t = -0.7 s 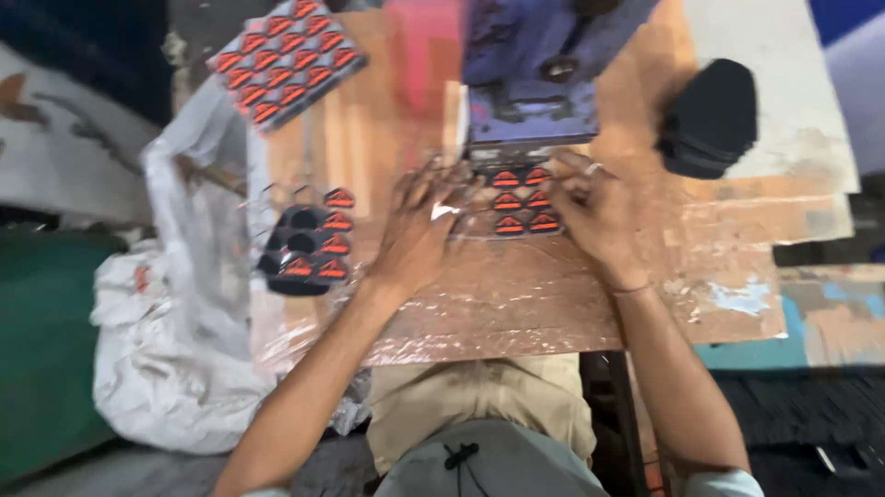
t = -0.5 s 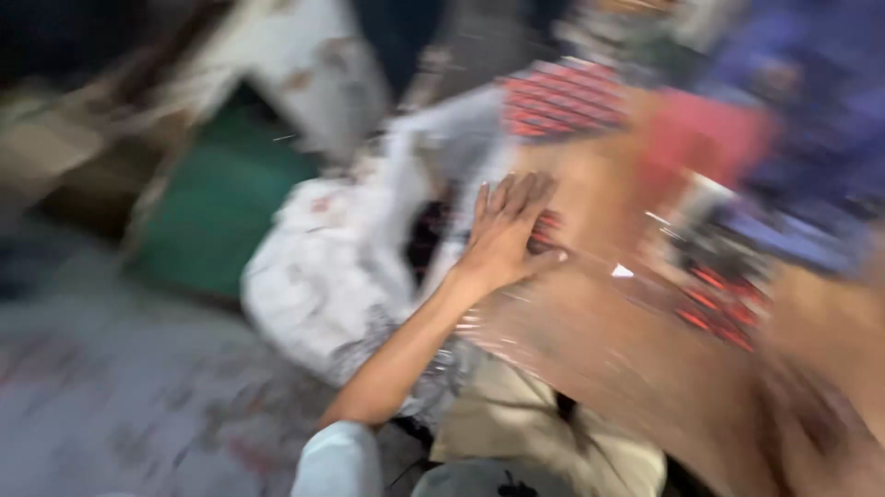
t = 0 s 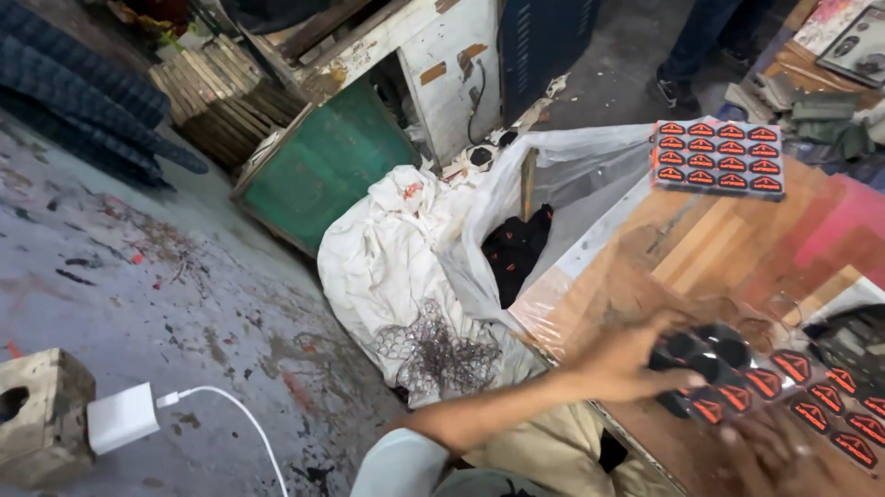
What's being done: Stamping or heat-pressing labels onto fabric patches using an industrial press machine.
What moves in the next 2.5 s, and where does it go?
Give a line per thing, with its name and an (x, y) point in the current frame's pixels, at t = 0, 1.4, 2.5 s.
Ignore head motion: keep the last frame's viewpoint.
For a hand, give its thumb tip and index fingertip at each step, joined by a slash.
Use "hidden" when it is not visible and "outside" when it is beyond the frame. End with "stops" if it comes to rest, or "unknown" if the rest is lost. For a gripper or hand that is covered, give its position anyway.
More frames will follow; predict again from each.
clear plastic sheet with four orange labels: (730, 362) outside outside
small bunch of black fabric patches: (698, 367) (668, 333) (792, 307)
left hand: (689, 380)/(680, 326) (659, 377)/(691, 351) (754, 351)/(787, 286)

